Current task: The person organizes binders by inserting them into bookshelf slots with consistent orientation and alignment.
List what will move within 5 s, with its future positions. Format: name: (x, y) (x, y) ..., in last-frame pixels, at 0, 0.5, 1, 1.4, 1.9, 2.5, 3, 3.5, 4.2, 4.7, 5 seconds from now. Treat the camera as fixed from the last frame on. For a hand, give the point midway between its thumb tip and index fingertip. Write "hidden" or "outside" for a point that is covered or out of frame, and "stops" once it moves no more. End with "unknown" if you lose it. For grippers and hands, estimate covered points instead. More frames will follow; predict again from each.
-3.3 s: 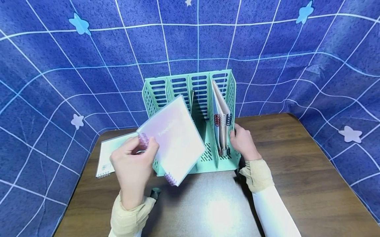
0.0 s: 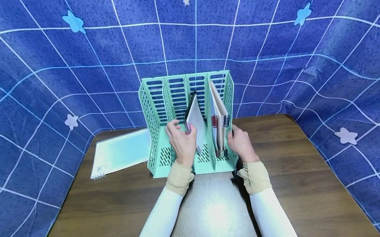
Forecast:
left hand: (182, 124) (185, 124) (186, 125) (185, 121) (182, 122) (134, 129) (128, 135) (146, 148) (148, 153) (151, 157) (147, 155)

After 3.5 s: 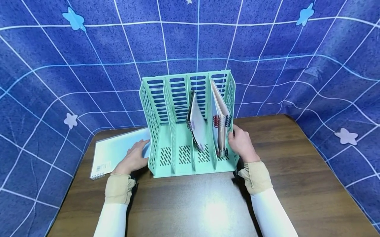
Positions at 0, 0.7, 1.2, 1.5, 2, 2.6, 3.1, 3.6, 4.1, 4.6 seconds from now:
light blue ring binder notebook: (121, 151) (123, 150) (126, 150) (125, 149) (121, 148) (112, 152) (133, 134) (124, 133) (122, 137) (123, 140)
left hand: (147, 148) (148, 153) (151, 156) (147, 155) (139, 148) (130, 142) (119, 138) (106, 134) (96, 133) (83, 139)

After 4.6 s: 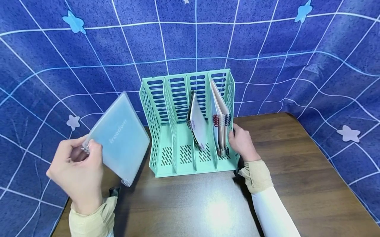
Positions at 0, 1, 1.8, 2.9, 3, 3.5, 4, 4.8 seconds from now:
light blue ring binder notebook: (119, 138) (124, 138) (176, 142) (194, 126) (195, 125) (196, 121) (198, 117) (199, 115)
left hand: (84, 139) (67, 154) (139, 135) (173, 120) (174, 119) (181, 117) (186, 116) (188, 114)

